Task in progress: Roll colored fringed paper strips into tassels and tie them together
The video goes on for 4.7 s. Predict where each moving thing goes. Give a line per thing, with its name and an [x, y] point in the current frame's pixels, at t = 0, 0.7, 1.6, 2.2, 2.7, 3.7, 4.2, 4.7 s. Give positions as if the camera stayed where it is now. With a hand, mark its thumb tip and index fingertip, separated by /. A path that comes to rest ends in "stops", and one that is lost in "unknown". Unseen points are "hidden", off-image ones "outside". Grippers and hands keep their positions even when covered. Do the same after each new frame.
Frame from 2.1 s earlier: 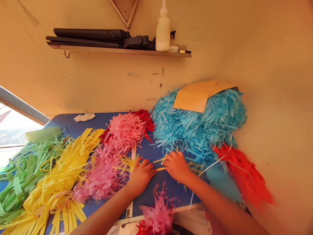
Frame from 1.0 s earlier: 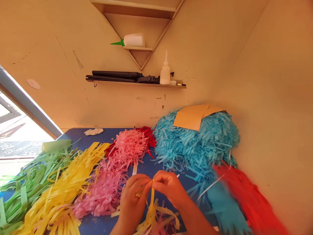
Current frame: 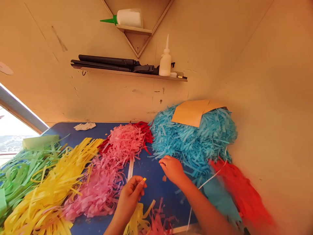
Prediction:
yellow fringed paper tassel: [135, 219] [152, 199] [152, 200] [133, 201] [132, 202] [139, 195] [142, 197] [151, 200]
left hand: [148, 176]/[146, 182] [161, 181]/[158, 182] [161, 184]/[158, 185] [164, 190]/[167, 194] [163, 195]/[165, 200] [173, 201]/[172, 202] [171, 196]/[176, 198] [178, 197]/[183, 200]
right hand: [161, 164]/[158, 165] [159, 180]/[157, 180] [166, 180]/[161, 183] [168, 191]/[165, 191] [169, 195]/[165, 195] [174, 198]/[173, 203] [179, 195]/[177, 199] [186, 197]/[183, 199]

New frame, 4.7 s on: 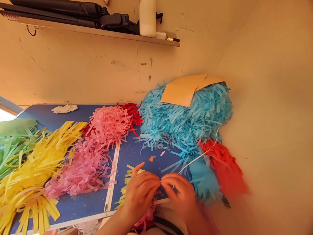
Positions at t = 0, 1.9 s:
yellow fringed paper tassel: [125, 187] [134, 190]
left hand: [155, 182]/[160, 185] [140, 174]/[138, 170]
right hand: [165, 182]/[161, 184] [220, 130]/[218, 135]

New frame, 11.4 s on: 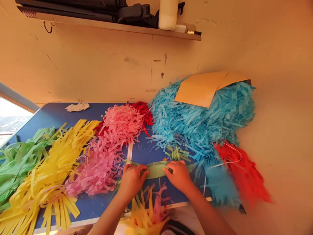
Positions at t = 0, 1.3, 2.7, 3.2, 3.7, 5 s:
green fringed paper tassel: [156, 170] [157, 169] [156, 166] [155, 165] stops
left hand: [146, 169]/[147, 170] [149, 179]/[153, 175] [147, 164]/[146, 165] [152, 169]/[151, 169] [145, 168]/[145, 170] [150, 166]/[152, 167]
right hand: [166, 167]/[170, 175] [166, 176]/[162, 170] [165, 159]/[168, 159] [160, 163]/[161, 166] [164, 164]/[164, 166] [157, 162]/[158, 164]

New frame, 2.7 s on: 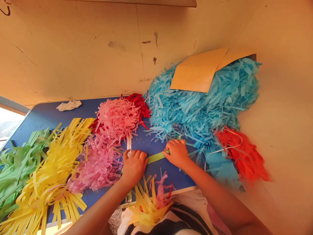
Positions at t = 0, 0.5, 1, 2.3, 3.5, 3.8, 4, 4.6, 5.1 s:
green fringed paper tassel: [156, 157] [155, 157] [154, 157] [154, 156] [155, 156] [152, 151] [148, 153] [151, 197] [131, 188]
left hand: [146, 157]/[146, 157] [151, 161]/[151, 161] [145, 161]/[146, 163] [150, 158]/[152, 159] [153, 159]/[155, 159] [149, 153]/[152, 153] [140, 156]/[147, 157] [149, 168]/[155, 166] [125, 165]/[126, 165]
right hand: [165, 150]/[167, 150] [160, 154]/[161, 157] [164, 155]/[164, 157] [157, 154]/[158, 155] [157, 155]/[159, 158] [153, 152]/[154, 154] [148, 155]/[146, 159] [153, 167]/[154, 160] [179, 164]/[176, 163]

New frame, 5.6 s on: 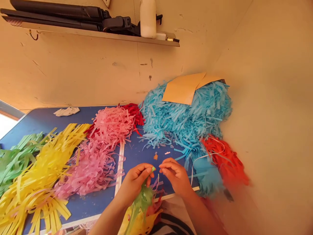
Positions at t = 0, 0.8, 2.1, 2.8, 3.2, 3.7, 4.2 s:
green fringed paper tassel: [143, 198] [149, 198] [153, 178] [138, 182] [146, 178] [172, 185] [169, 191]
left hand: [153, 167]/[154, 172] [154, 173]/[157, 176] [159, 174]/[159, 171] [165, 172]/[169, 175] [172, 173]/[176, 175] [181, 178]/[178, 180] [172, 178]/[171, 178]
right hand: [164, 168]/[160, 167] [161, 172]/[161, 172] [165, 173]/[164, 176] [173, 173]/[171, 175] [178, 172]/[176, 175] [206, 147]/[204, 147] [219, 137]/[216, 138]

